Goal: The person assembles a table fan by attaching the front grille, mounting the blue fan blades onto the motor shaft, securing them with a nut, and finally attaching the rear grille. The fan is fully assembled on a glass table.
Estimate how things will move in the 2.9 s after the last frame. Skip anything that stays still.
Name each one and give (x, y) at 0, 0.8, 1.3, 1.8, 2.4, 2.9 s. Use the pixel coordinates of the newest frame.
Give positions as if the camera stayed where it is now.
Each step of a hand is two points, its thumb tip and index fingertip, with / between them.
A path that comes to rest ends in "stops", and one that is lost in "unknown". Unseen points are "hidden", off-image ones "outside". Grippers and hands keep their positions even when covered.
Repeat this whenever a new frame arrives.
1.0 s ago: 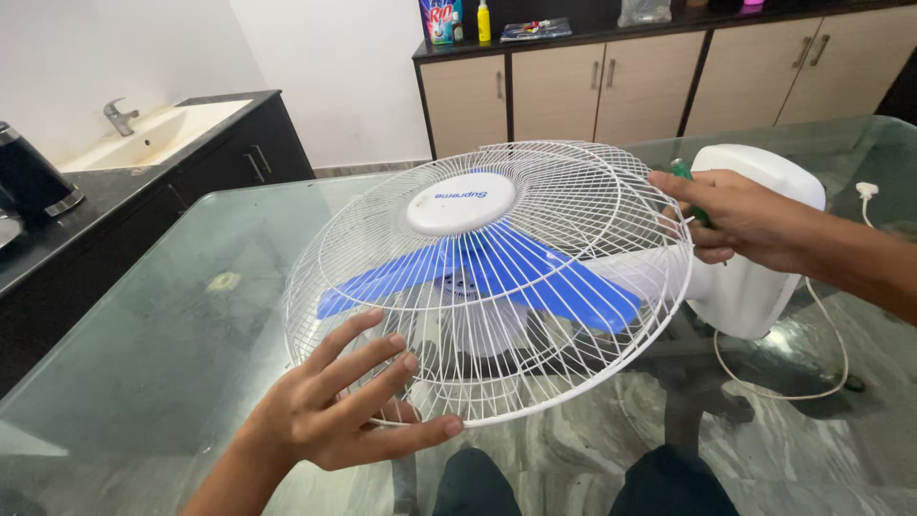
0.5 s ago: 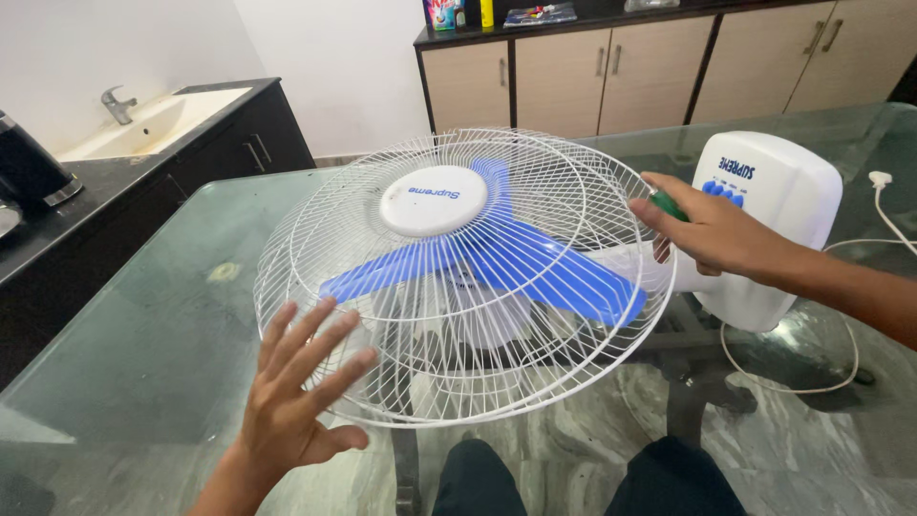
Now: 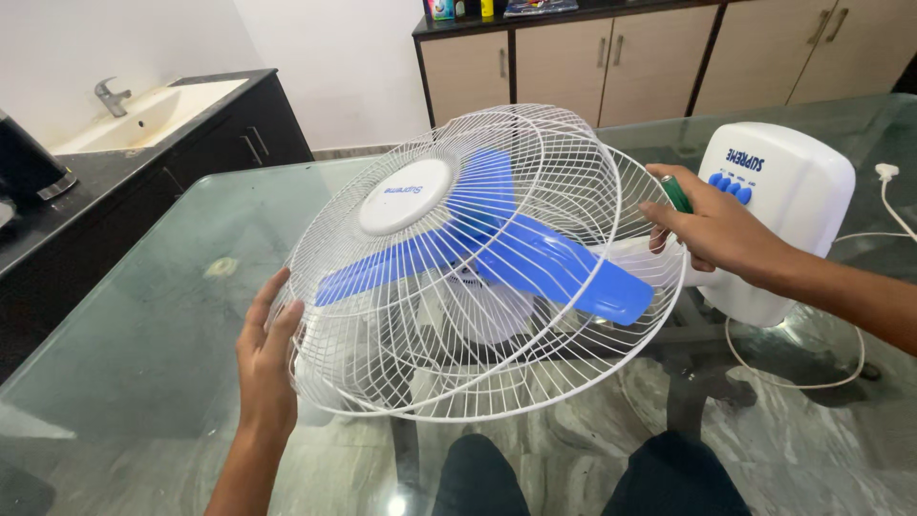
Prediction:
white wire front grille: (437, 241) (479, 246) (473, 252) (484, 256) stops
green-handled screwdriver: (676, 198) (681, 183) (680, 216) (680, 247) (672, 242) hidden
left hand: (296, 304)/(288, 271) (338, 280)/(313, 246) (268, 289)/(282, 268) (296, 308)/(291, 286) (254, 356)/(277, 288) (347, 350)/(325, 312)
right hand: (642, 205)/(650, 173) (663, 176)/(647, 199) (682, 187)/(650, 181) (694, 192)/(659, 183) (692, 227)/(665, 227) (612, 351)/(604, 315)

